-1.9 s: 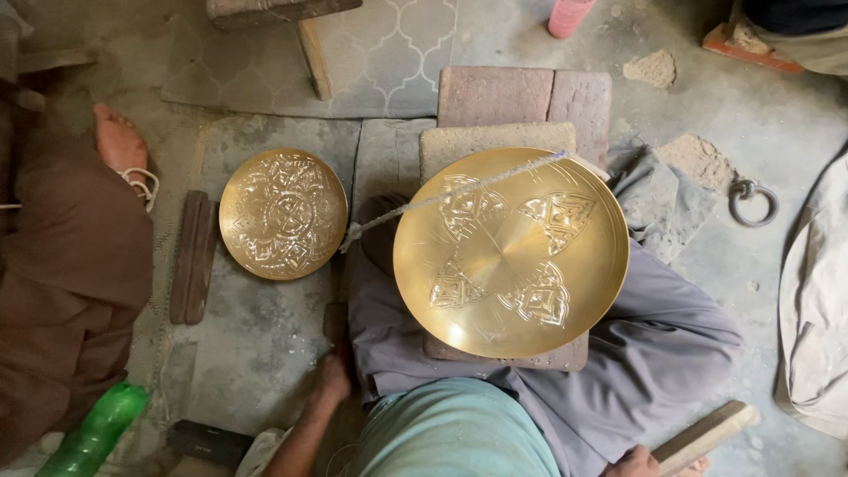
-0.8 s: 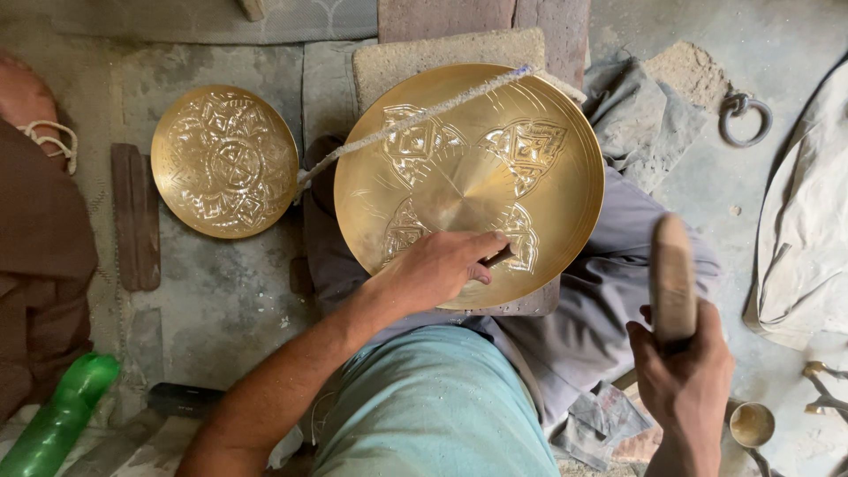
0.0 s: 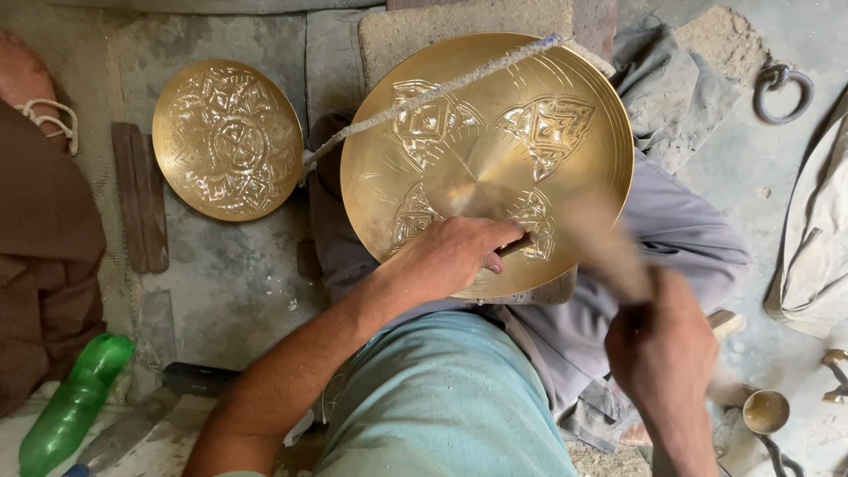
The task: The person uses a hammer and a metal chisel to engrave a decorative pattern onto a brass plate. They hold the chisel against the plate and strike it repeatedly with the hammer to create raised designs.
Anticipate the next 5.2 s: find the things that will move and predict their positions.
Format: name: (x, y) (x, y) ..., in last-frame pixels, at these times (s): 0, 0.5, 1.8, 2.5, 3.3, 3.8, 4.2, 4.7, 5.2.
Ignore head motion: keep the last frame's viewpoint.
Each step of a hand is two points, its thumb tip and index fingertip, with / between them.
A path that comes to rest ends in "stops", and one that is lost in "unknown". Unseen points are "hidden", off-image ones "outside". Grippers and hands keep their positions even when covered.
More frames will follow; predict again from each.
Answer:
wooden bar mallet: (643, 289) (635, 280) (582, 187) (571, 168) (574, 166) (547, 156) (609, 163) (579, 163) (550, 158)
small metal chisel: (513, 245) (508, 247) (416, 231) (436, 206) (441, 201) (427, 203) (428, 216) (446, 199) (436, 211)
left hand: (488, 254)/(515, 240) (485, 260)/(509, 238) (443, 226)/(422, 218) (458, 218)/(435, 209) (459, 218)/(440, 201) (451, 216)/(433, 210) (448, 216)/(428, 210) (459, 218)/(444, 200) (457, 224)/(434, 210)
right hand: (635, 304)/(647, 267) (631, 300)/(648, 258) (547, 197)/(489, 145) (590, 192)/(559, 113) (604, 196)/(572, 109) (575, 179)/(545, 84) (566, 188)/(511, 128) (601, 186)/(592, 105) (593, 169)/(549, 97)

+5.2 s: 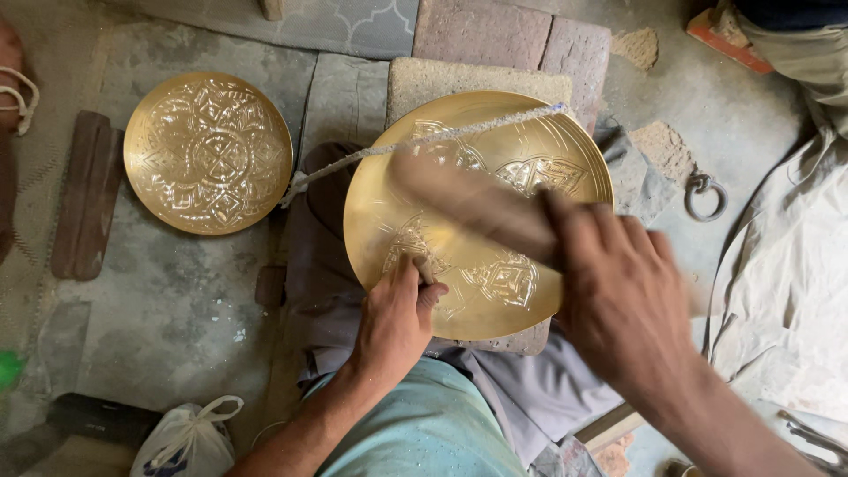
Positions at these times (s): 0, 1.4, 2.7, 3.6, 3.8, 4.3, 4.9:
wooden bar mallet: (550, 236) (577, 258) (695, 254) (618, 237) (621, 236) (602, 254) (586, 259)
small metal chisel: (424, 270) (431, 286) (463, 253) (460, 261) (458, 256) (454, 265) (445, 280)
left hand: (443, 287)/(422, 269) (450, 295)/(426, 290) (475, 272)/(463, 248) (471, 277)/(461, 255) (470, 275)/(456, 257) (470, 282)/(454, 268) (467, 286)/(444, 277)
right hand: (589, 252)/(555, 180) (571, 246)/(546, 213) (647, 281)/(662, 247) (629, 246)/(617, 224) (627, 244)/(612, 223) (632, 273)/(610, 241) (624, 272)/(598, 240)

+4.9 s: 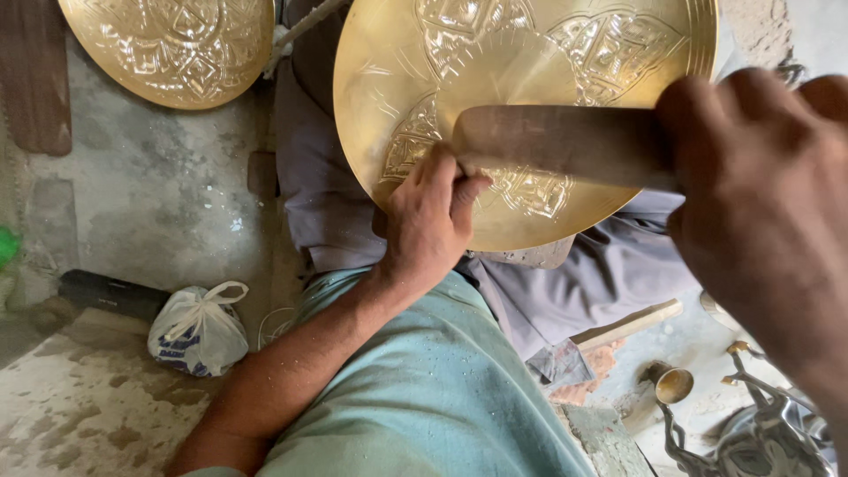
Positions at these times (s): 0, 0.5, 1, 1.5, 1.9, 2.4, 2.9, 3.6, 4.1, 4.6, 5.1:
wooden bar mallet: (662, 150) (629, 150) (607, 164) (676, 181) (726, 157) (659, 135) (675, 116) (628, 149) (718, 222) (720, 256) (708, 229)
small metal chisel: (464, 168) (451, 162) (437, 156) (423, 149) (471, 156) (469, 162) (461, 161) (461, 180) (426, 130) (517, 141) (512, 156)
left hand: (491, 177)/(464, 164) (483, 185)/(462, 177) (484, 195)/(467, 182) (460, 162)/(440, 147) (485, 170)/(472, 151) (484, 169)/(470, 162) (486, 178)/(462, 171) (484, 191)/(466, 172) (464, 153)/(442, 131) (513, 163)/(522, 133) (516, 174)/(515, 147)
right hand: (712, 171)/(691, 123) (677, 160)/(660, 107) (649, 177)/(618, 114) (701, 212)/(693, 180) (697, 207)/(704, 173) (701, 155)/(679, 105) (651, 152)/(667, 90) (658, 193)/(645, 126) (699, 230)/(733, 202) (692, 266)/(733, 246) (687, 213)/(706, 205)

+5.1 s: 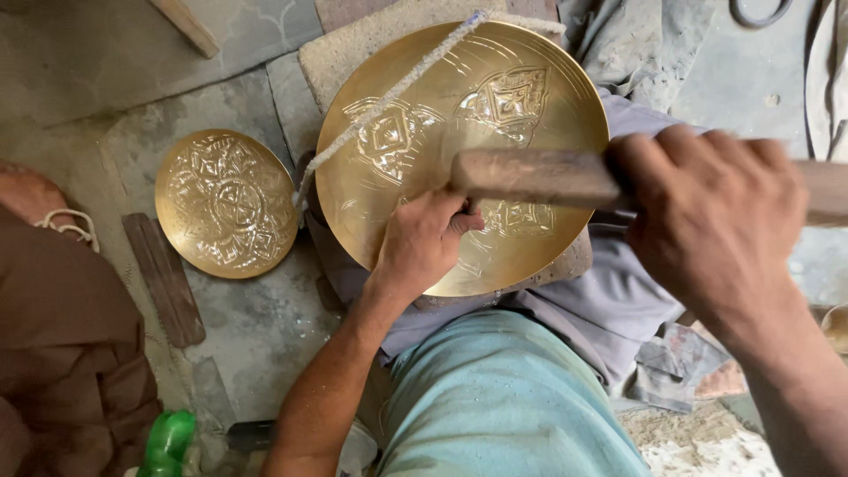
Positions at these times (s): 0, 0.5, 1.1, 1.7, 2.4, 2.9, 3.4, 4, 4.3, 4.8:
wooden bar mallet: (656, 186) (658, 204) (673, 218) (663, 219) (643, 268) (651, 261) (711, 196) (670, 224) (683, 221) (643, 277)
small metal chisel: (470, 205) (476, 218) (489, 220) (496, 230) (506, 240) (472, 214) (480, 223) (497, 230) (500, 235) (499, 246)
left hand: (482, 216)/(468, 199) (474, 222)/(483, 204) (481, 228)/(492, 213) (479, 237)/(498, 222) (479, 246)/(510, 230) (486, 230)/(480, 212) (485, 238)/(479, 218) (487, 240)/(498, 222) (483, 245)/(502, 226) (485, 250)/(509, 230)
right hand: (631, 181)/(642, 168) (668, 203)/(649, 181) (657, 227)/(670, 193) (658, 242)/(660, 200) (641, 284)/(648, 255) (648, 274)/(659, 249) (645, 239)/(669, 192) (666, 242)/(669, 209) (656, 251)/(675, 219) (652, 297)/(644, 260)

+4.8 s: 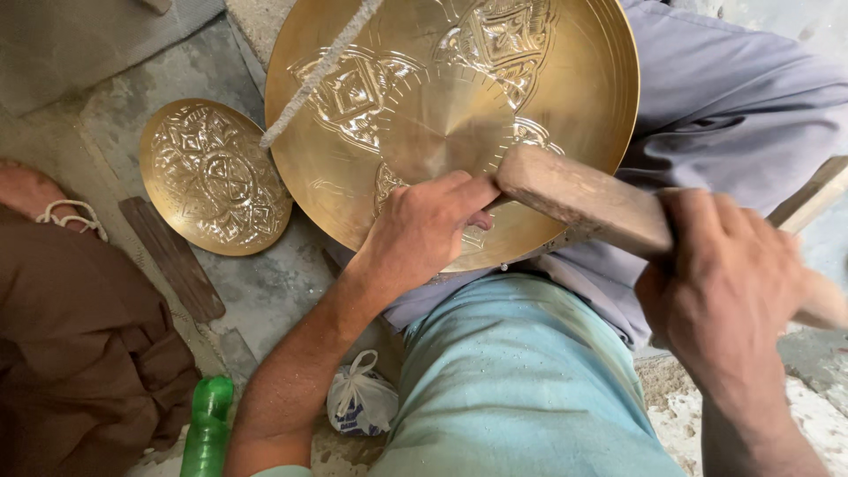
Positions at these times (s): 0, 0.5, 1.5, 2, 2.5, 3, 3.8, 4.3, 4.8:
wooden bar mallet: (669, 232) (653, 241) (716, 162) (732, 203) (740, 189) (744, 176) (780, 104) (794, 130) (766, 155)
small metal chisel: (497, 201) (509, 202) hidden hidden (304, 302) (316, 285) stops
small metal chisel: hidden hidden hidden hidden (317, 298) (440, 177) (545, 155) (565, 153) (561, 165)
left hand: (477, 211)/(502, 186) (466, 215)/(502, 196) (376, 288)/(371, 277) (317, 254)/(294, 246) (323, 296)/(315, 290) (474, 196)/(449, 172) (564, 182)/(552, 133) (570, 189)/(558, 147) (563, 199)/(560, 152)
right hand: (680, 255)/(671, 212) (658, 264)/(653, 221) (669, 187)/(695, 170) (673, 228)/(687, 213) (682, 211)/(697, 196) (684, 196)/(718, 175) (811, 118)/(801, 65) (826, 147)/(802, 91) (781, 178)/(770, 120)

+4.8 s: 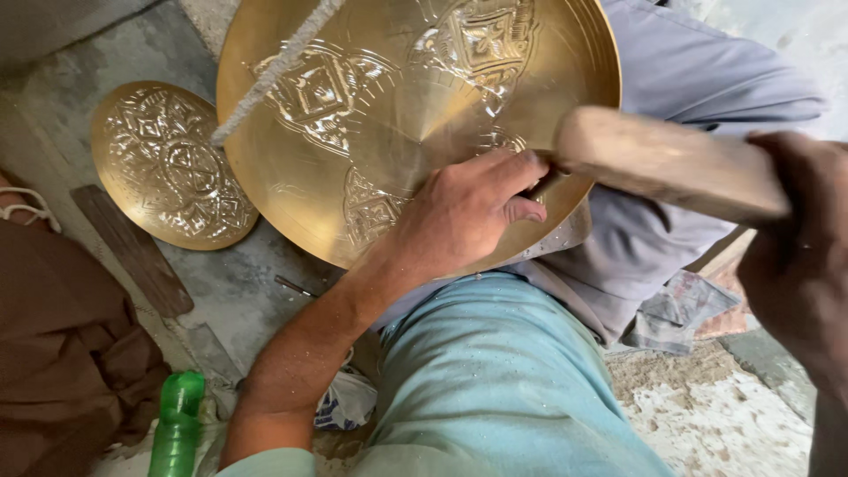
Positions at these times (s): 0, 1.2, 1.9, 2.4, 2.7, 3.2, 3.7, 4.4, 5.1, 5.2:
wooden bar mallet: (755, 183) (727, 207) (702, 232) (701, 245) (736, 242) (670, 278) (713, 261) (731, 250) (758, 181) (803, 172)
small metal chisel: (547, 182) (547, 192) (536, 208) (538, 212) (534, 219) (526, 235) (525, 241) (483, 161) (533, 186) (539, 180)
left hand: (547, 217)/(547, 168) (537, 226)/(552, 178) (523, 229)/(553, 185) (515, 236)/(545, 199) (504, 235)/(542, 205) (491, 240)/(540, 219) (476, 249)/(517, 233) (500, 204)/(494, 159) (540, 212)/(541, 168) (538, 211)/(542, 166)
right hand: (767, 205)/(762, 148) (739, 230)/(729, 174) (709, 260)/(710, 206) (705, 275)/(710, 217) (660, 277)/(729, 228) (670, 305)/(673, 251) (628, 299)/(688, 257) (668, 277)/(713, 260) (798, 215)/(802, 144) (807, 202)/(808, 121)

